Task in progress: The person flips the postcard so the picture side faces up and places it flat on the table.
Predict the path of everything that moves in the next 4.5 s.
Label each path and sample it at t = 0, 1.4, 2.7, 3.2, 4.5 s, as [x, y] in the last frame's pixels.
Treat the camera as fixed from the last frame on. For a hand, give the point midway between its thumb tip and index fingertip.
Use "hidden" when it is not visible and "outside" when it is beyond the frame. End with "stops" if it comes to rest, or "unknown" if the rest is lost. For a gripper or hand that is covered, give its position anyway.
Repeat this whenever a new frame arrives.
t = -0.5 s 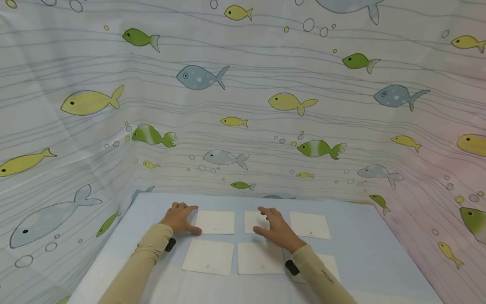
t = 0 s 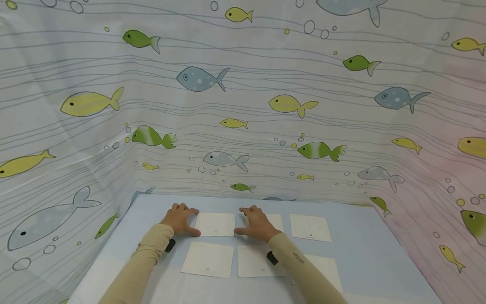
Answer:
left hand: [194, 224] [192, 215] [193, 214] [192, 230] [192, 232]
right hand: [232, 222] [225, 221] [226, 217] [225, 234] [225, 236]

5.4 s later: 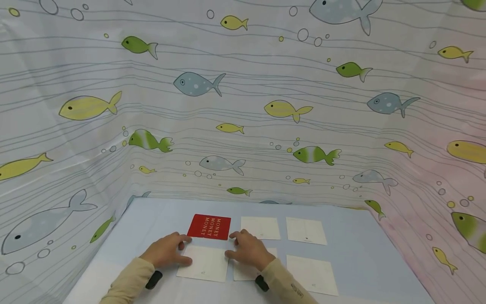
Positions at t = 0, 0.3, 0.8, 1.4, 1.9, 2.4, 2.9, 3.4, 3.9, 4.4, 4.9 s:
white postcard with two navy stripes: [203, 263] [203, 263] [203, 263] [203, 262] [204, 261] [205, 261] [205, 255] [204, 252] [202, 258] stops
left hand: [186, 254] [187, 257] [187, 258] [186, 255] [184, 251] [185, 250] [184, 244] [179, 246] [175, 266] [175, 276] [176, 272]
right hand: [222, 249] [220, 254] [219, 261] [218, 260] [218, 255] [220, 251] [221, 245] [218, 247] [215, 268] [212, 280] [211, 276]

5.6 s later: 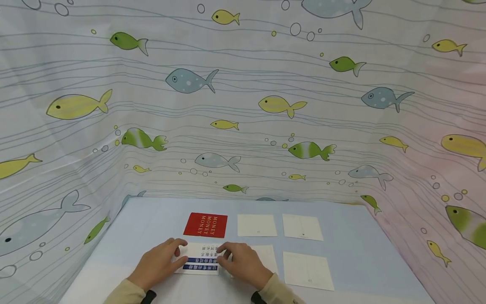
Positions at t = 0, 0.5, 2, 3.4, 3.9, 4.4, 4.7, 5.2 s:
white postcard with two navy stripes: [197, 258] [210, 276] stops
left hand: [182, 255] [213, 230] [237, 226] [237, 215] stops
right hand: [212, 259] [246, 232] [268, 224] [268, 224] [269, 224] [271, 220] stops

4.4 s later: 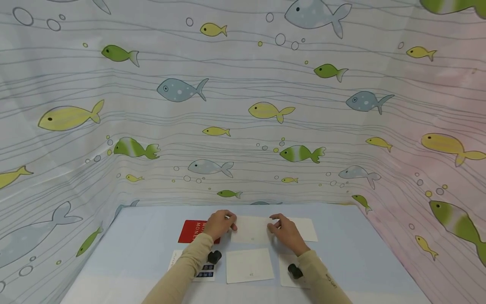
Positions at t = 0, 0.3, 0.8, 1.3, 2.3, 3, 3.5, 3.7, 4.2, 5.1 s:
left hand: [230, 218] [230, 219] [231, 218] [232, 219] [230, 243] [231, 245] [231, 242] [231, 243] [228, 255] [228, 263]
right hand: [265, 222] [265, 223] [264, 221] [264, 221] [263, 243] [262, 244] [262, 243] [262, 244] [263, 248] [263, 255]

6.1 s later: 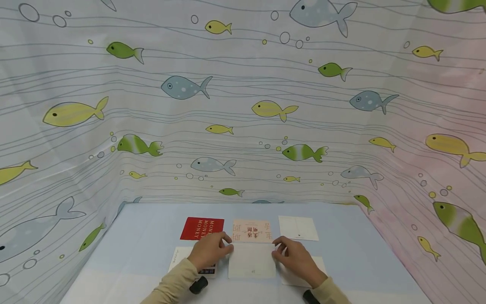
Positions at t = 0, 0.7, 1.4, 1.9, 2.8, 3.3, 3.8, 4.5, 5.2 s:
white postcard with large blue characters: [252, 260] [252, 260] [254, 250] [254, 263] [252, 265] [251, 263] [255, 266] stops
left hand: [227, 248] [230, 250] [232, 252] [231, 273] [231, 277] [231, 275] [238, 255] [276, 224] [278, 225]
right hand: [268, 251] [268, 251] [268, 254] [267, 274] [263, 280] [264, 278] [279, 256] [319, 233] [310, 229]

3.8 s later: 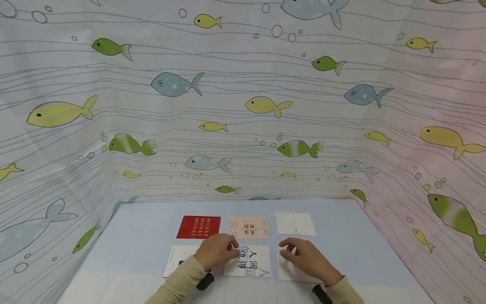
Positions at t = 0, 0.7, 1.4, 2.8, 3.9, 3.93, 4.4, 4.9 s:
left hand: [234, 253] [273, 221] [275, 222] [273, 221] [276, 216] [276, 215] [277, 216] [280, 225]
right hand: [275, 252] [315, 229] [306, 224] [306, 225] [311, 219] [311, 219] [311, 217] [313, 223]

